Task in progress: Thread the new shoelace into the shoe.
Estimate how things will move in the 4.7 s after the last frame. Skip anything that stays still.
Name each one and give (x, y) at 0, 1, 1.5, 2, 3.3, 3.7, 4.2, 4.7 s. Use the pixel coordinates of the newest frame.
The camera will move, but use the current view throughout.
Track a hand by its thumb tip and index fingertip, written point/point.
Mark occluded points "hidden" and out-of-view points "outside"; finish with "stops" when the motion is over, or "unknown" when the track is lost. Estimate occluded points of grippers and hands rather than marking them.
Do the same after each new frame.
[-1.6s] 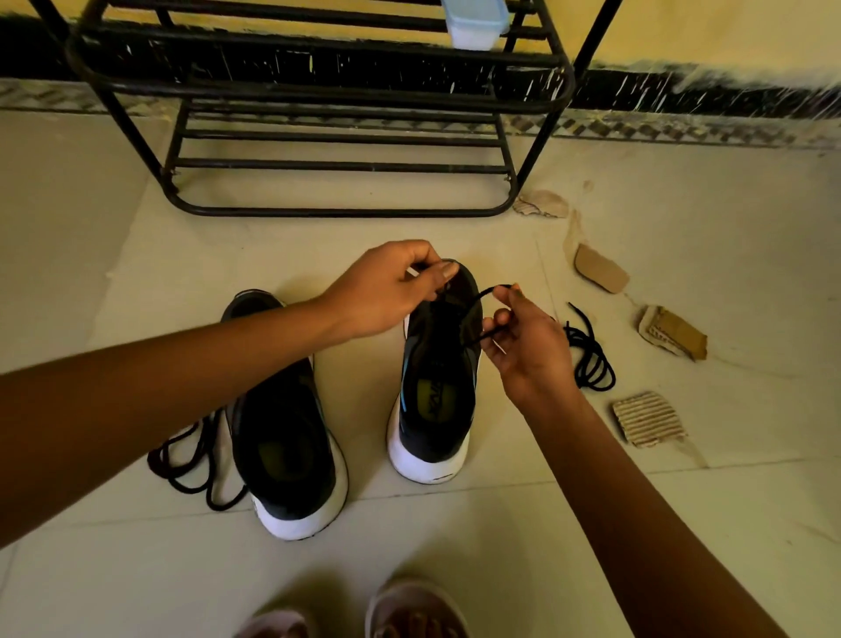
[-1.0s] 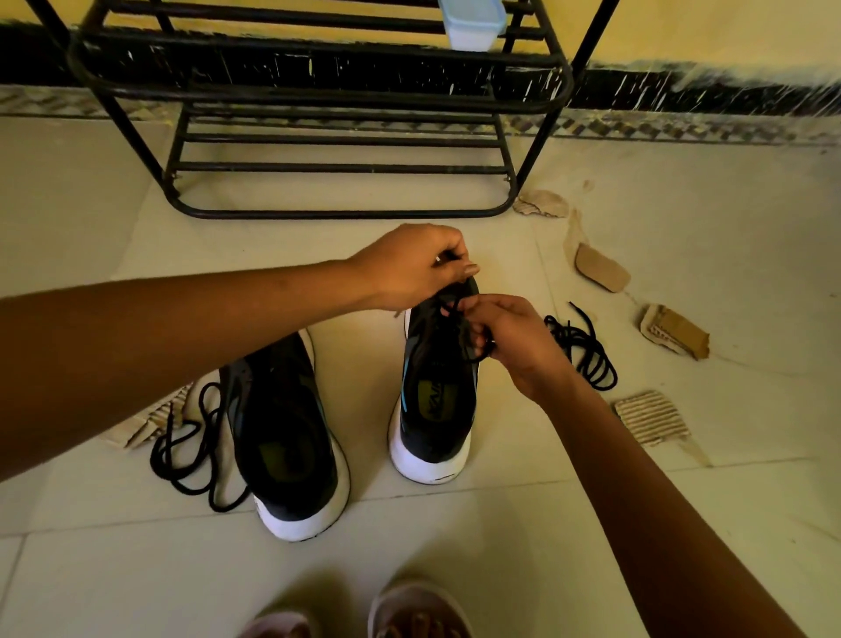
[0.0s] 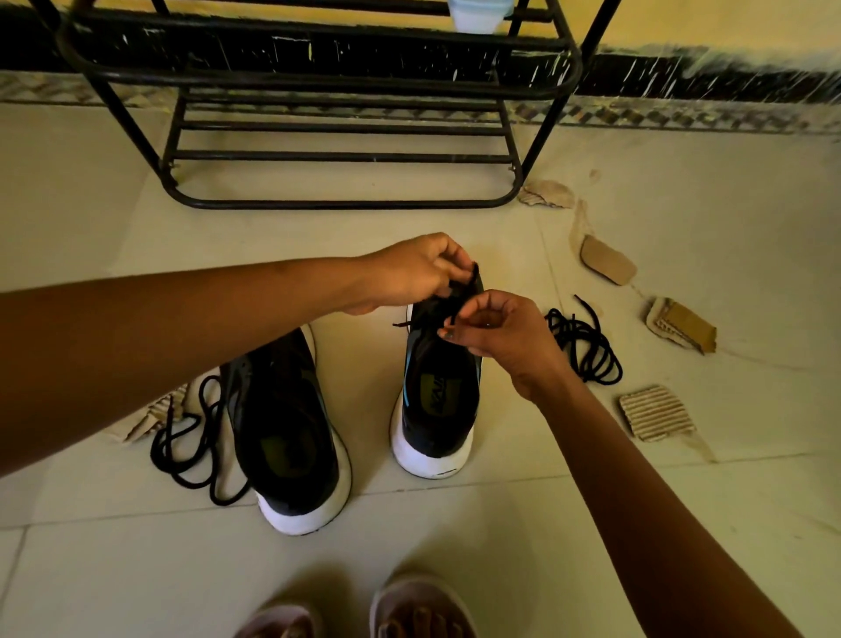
black shoelace: (447, 313) (450, 316) (452, 318) (453, 306) (464, 306) (460, 306) (448, 313) (454, 330)
left hand: (447, 287)/(471, 270) (422, 308)/(462, 284) (443, 328)/(455, 258) (447, 316)/(428, 292) (456, 319)/(453, 283) (449, 316)/(449, 284) (395, 297)/(400, 275) (361, 314)/(367, 304)
right hand: (438, 333)/(460, 318) (485, 321)/(468, 313) (464, 316)/(451, 307) (475, 297)/(476, 285) (478, 301)/(475, 285) (461, 320)/(475, 303) (506, 297)/(515, 290) (568, 296)/(550, 270)

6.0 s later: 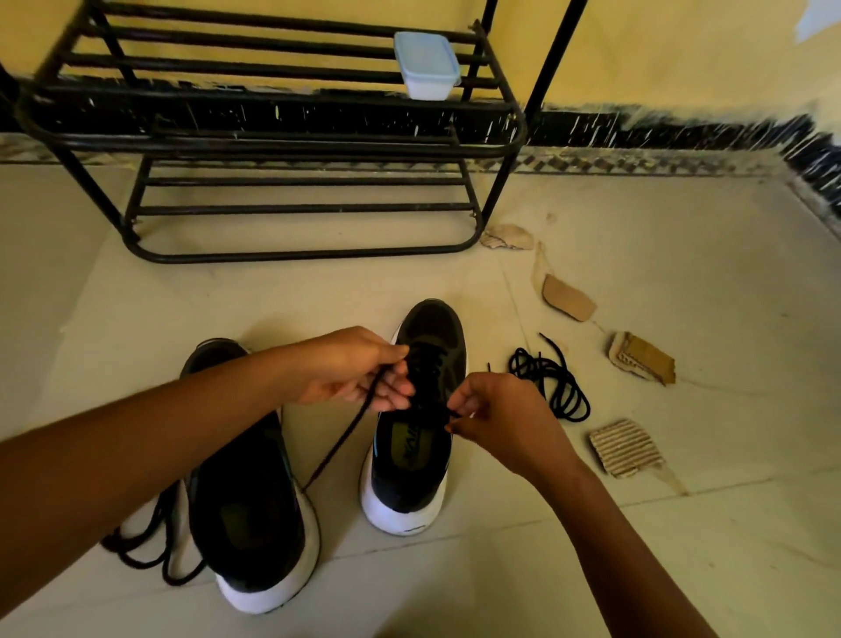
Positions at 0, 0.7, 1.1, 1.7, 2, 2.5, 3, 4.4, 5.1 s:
black sneaker with white sole: (414, 418) (414, 418) (414, 418) (414, 418) (414, 418) (414, 418) (396, 428) (405, 426) (405, 426)
black shoelace: (423, 387) (413, 380) (439, 379) (424, 376) (409, 377) (403, 390) stops
black shoelace: (151, 537) (151, 537) (151, 537) (151, 537) (151, 537) (151, 537) (151, 537) (58, 543) hidden
left hand: (408, 347)/(405, 375) (418, 347)/(433, 372) (442, 379)/(446, 394) (431, 397)/(412, 355) (374, 360)/(376, 337) (377, 406)/(380, 352) (394, 440)/(395, 382) (171, 439)/(166, 440) (190, 272)/(182, 282)
right hand: (443, 423)/(446, 411) (430, 380)/(431, 374) (443, 364)/(455, 357) (439, 371)/(441, 354) (444, 379)/(450, 361) (414, 426)/(442, 376) (423, 446)/(427, 375) (251, 446)/(223, 412) (222, 332)/(208, 344)

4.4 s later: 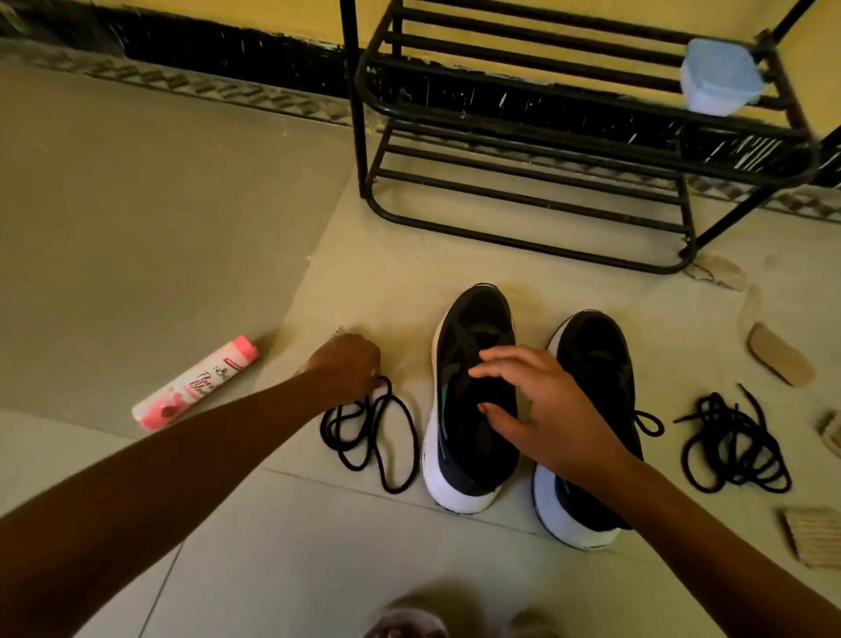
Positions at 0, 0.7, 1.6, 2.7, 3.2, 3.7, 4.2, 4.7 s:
black shoelace: (369, 431) (502, 331) (697, 322) (675, 259) (710, 268) (670, 307) (632, 321) (735, 373)
left hand: (379, 373)/(371, 372) (528, 246)/(523, 254) (568, 294)/(581, 267) (404, 129)/(418, 143) (400, 147)/(414, 156) (388, 212)/(391, 230) (390, 221)/(380, 222) (613, 400)/(618, 366)
right hand: (482, 405)/(464, 368) (510, 302)/(496, 309) (601, 270)/(628, 268) (592, 348)/(600, 385) (664, 334)/(670, 369) (695, 345)/(711, 383) (657, 363)/(676, 402) (670, 306)/(672, 340)

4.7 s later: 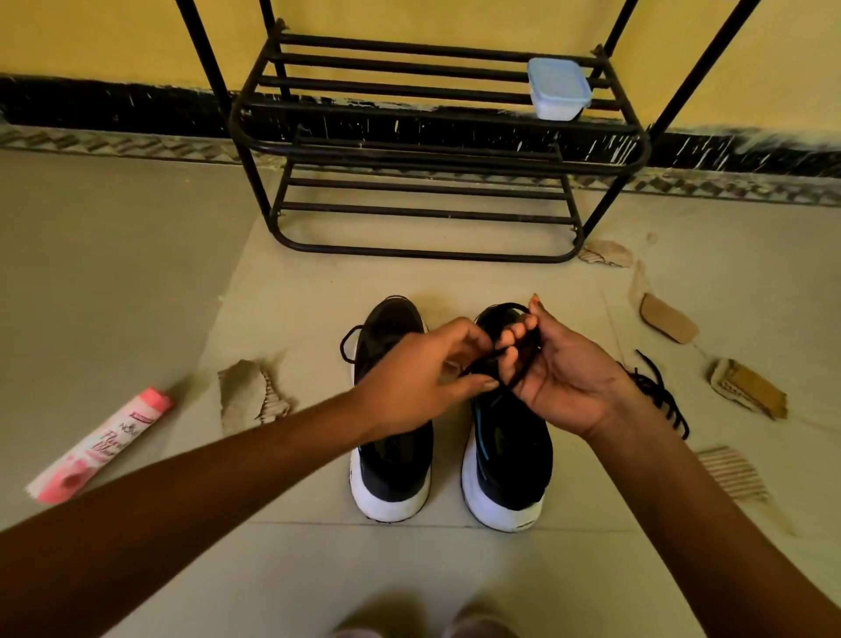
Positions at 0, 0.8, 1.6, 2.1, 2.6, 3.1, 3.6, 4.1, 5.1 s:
black shoelace: (453, 335) (460, 338) (492, 343) (492, 345) (495, 349) (538, 338) (483, 346) (399, 266) (395, 281)
left hand: (494, 383)/(495, 351) (503, 374)/(502, 370) (468, 363)/(477, 374) (460, 374)/(471, 384) (457, 396)/(469, 391) (331, 349)/(340, 353) (270, 373)/(274, 374) (350, 193)/(347, 177) (369, 315)/(373, 303)
right hand: (532, 291)/(531, 320) (551, 299)/(540, 319) (584, 301)/(574, 311) (586, 295)/(573, 308) (588, 289)/(572, 304) (675, 297)/(680, 305) (679, 295)/(672, 305) (402, 214)/(398, 217) (416, 328)/(422, 315)

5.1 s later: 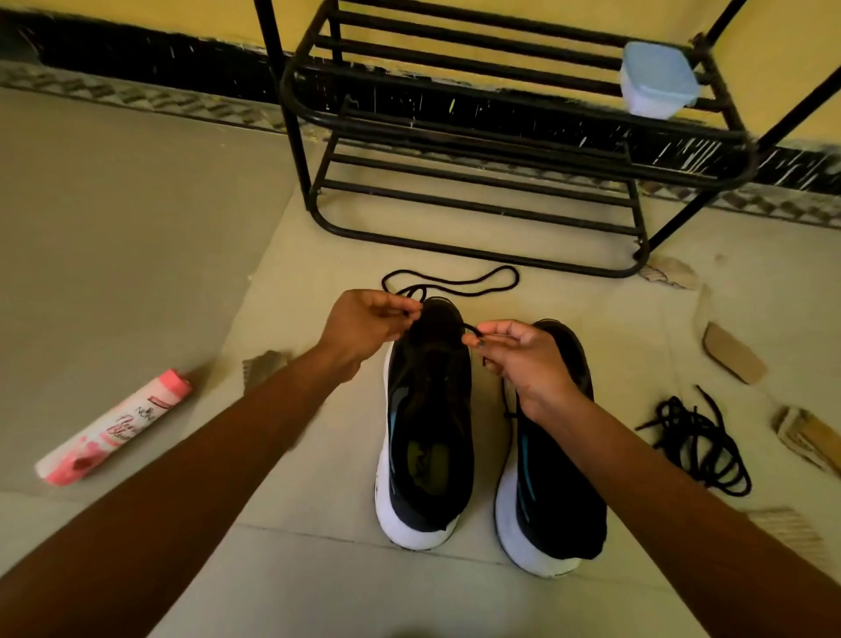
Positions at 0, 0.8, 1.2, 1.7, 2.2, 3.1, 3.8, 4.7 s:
black shoelace: (447, 285) (450, 288) (448, 289) (449, 289) (449, 288) (447, 289) (457, 295) (456, 304)
left hand: (414, 321)/(419, 306) (415, 346)/(416, 337) (415, 346)/(416, 338) (427, 342)/(440, 336) (442, 359)/(445, 349) (440, 359)/(443, 356) (417, 338)/(420, 342) (422, 342)/(418, 344)
right hand: (465, 340)/(473, 327) (466, 344)/(485, 327) (461, 348)/(484, 331) (467, 345)/(493, 333) (464, 349)/(487, 341) (454, 356)/(479, 348) (452, 409)/(462, 377) (428, 410)/(465, 349)

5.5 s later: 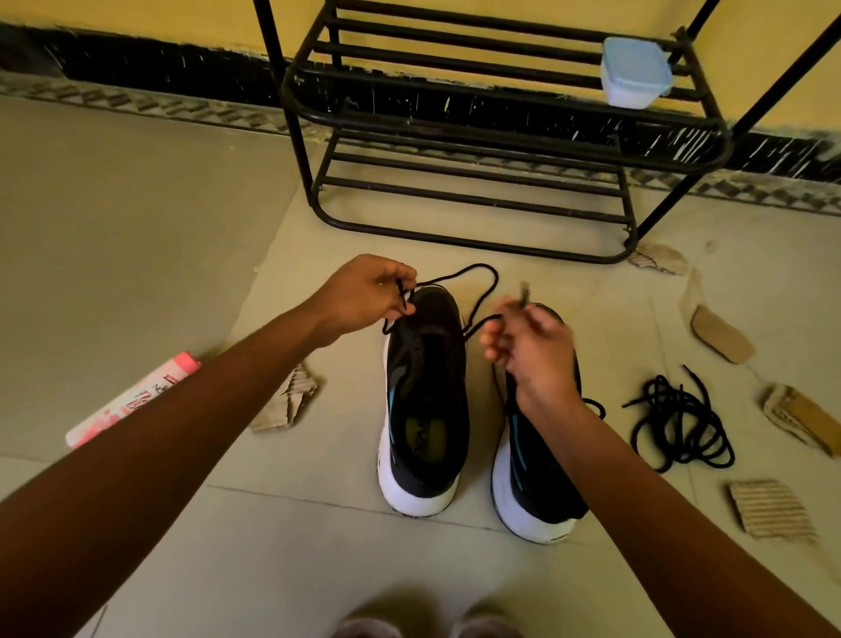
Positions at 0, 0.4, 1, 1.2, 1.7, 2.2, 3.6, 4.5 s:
black shoelace: (453, 283) (455, 281) (454, 281) (453, 281) (452, 282) (451, 281) (440, 286) (468, 310)
left hand: (398, 294)/(417, 278) (395, 306)/(401, 302) (402, 328)/(409, 323) (405, 329)/(410, 325) (411, 331)/(420, 327) (412, 331)/(414, 326) (430, 385)/(417, 339) (405, 358)/(380, 309)
right hand: (502, 303)/(492, 302) (463, 338)/(458, 323) (411, 351)/(416, 338) (413, 353)/(417, 339) (414, 354)/(416, 342) (414, 349)/(412, 339) (422, 343)/(422, 339) (524, 367)/(529, 369)

